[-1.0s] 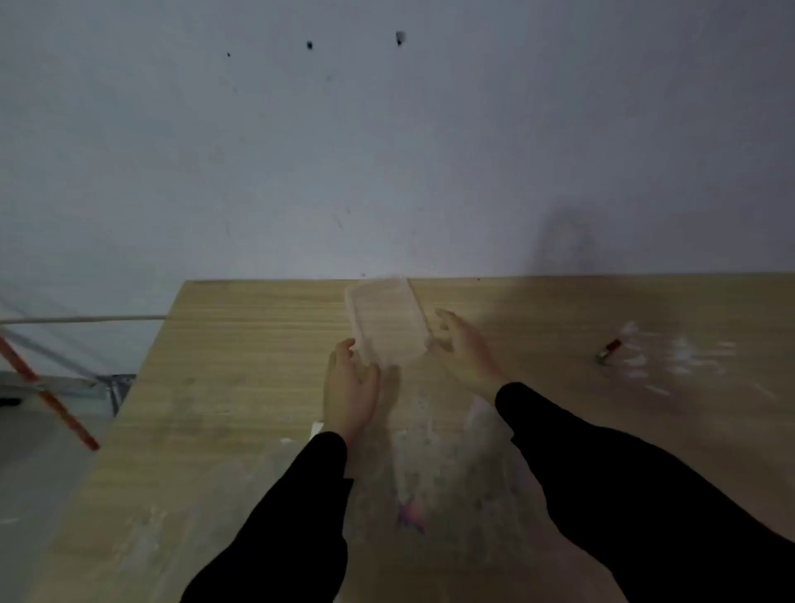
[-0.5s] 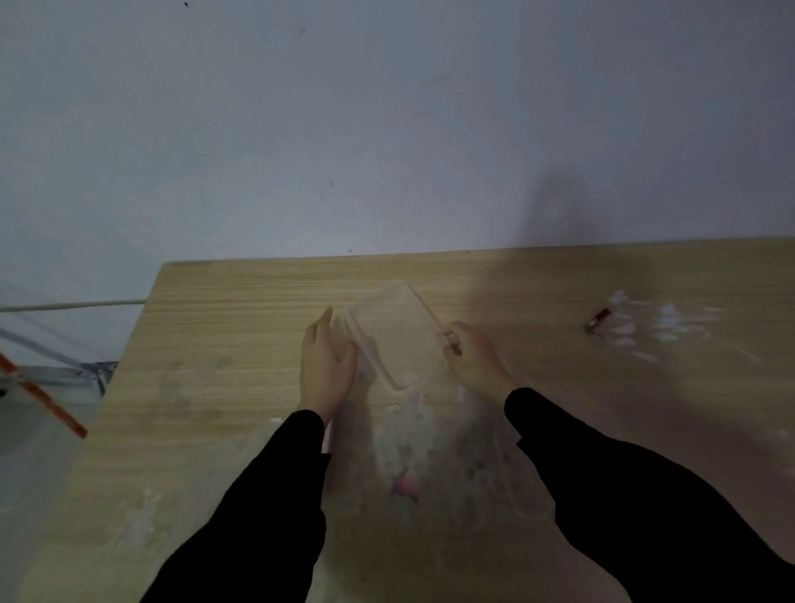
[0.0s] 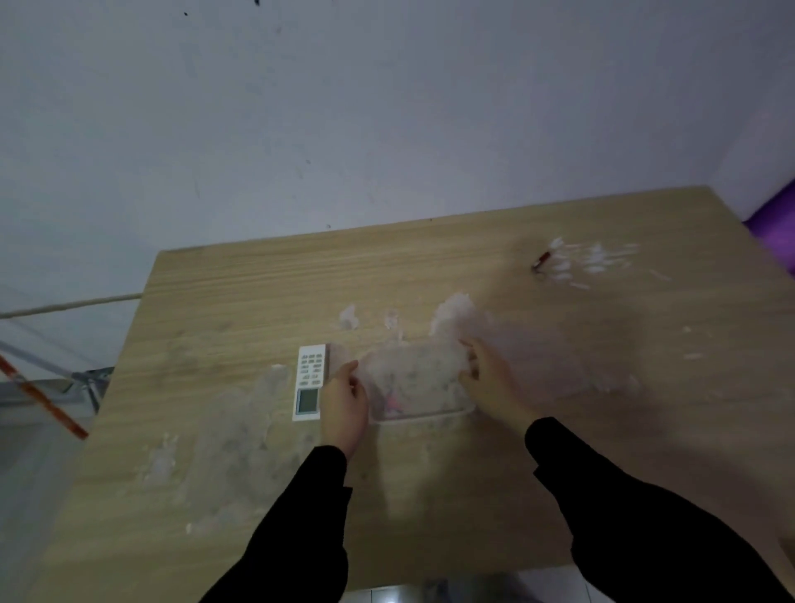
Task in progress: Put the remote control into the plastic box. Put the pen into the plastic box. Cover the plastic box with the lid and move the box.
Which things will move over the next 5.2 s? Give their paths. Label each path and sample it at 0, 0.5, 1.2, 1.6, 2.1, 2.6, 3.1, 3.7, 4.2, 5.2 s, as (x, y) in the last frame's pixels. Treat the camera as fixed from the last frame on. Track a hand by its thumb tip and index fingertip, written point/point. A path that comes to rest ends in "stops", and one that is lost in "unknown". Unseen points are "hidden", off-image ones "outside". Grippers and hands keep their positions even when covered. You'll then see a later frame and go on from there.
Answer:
clear plastic box: (417, 380) (437, 395) stops
white remote control: (311, 382) (312, 373) (426, 377) (433, 403) (430, 410) stops
short red pen: (542, 260) (542, 260) (542, 260) (542, 260) (542, 260) (543, 261) (465, 275) (420, 365) (425, 376) (420, 375)
left hand: (353, 384)/(354, 363) (331, 392)/(311, 376) (413, 403)/(419, 366) (426, 417)/(430, 390) (447, 332)/(443, 321) (453, 321)/(440, 290) (462, 294)/(465, 271) (411, 368)/(409, 367) (408, 379)/(411, 366) (408, 396)/(403, 362)
right hand: (460, 376)/(458, 343) (469, 401)/(475, 365) (469, 401)/(482, 358) (476, 396)/(486, 361) (533, 335)/(525, 325) (533, 264)/(552, 264) (472, 289)/(478, 287) (450, 365)/(450, 366) (450, 372)/(450, 372) (517, 397)/(521, 394)

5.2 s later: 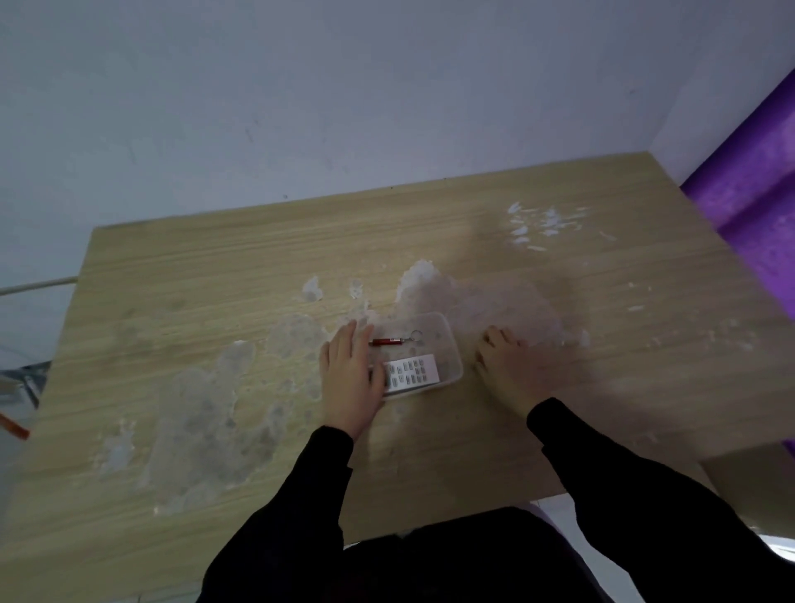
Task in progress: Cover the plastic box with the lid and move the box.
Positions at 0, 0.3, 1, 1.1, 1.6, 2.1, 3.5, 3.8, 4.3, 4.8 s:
clear plastic box: (411, 354) (411, 354) (411, 354) (411, 354) (411, 354) (411, 354) (411, 354) (393, 359) (466, 304) (563, 213)
white remote control: (402, 374) (402, 374) (402, 374) (402, 374) (402, 374) (402, 374) (402, 374) (397, 377) (464, 321) (560, 225)
short red pen: (389, 341) (389, 341) (389, 341) (389, 341) (389, 341) (389, 341) (389, 341) (388, 340) (453, 290) (550, 198)
clear plastic lid: (509, 318) (477, 241) (400, 341) (399, 342) (399, 350) (394, 353) (395, 350) (393, 353) (470, 297) (569, 205)
left hand: (376, 360)/(369, 328) (378, 335)/(367, 312) (345, 368)/(341, 352) (344, 371)/(341, 353) (345, 382)/(341, 359) (366, 363)/(350, 331) (394, 353)/(373, 313) (369, 364)/(342, 346) (434, 314)/(416, 295) (536, 219)/(530, 216)
right hand: (481, 355)/(485, 353) (481, 266)/(480, 271) (461, 366)/(462, 345) (457, 369)/(458, 348) (461, 367)/(457, 351) (419, 349)/(424, 314) (399, 350)/(397, 312) (404, 351)/(410, 312) (519, 289)/(517, 293) (617, 214)/(607, 220)

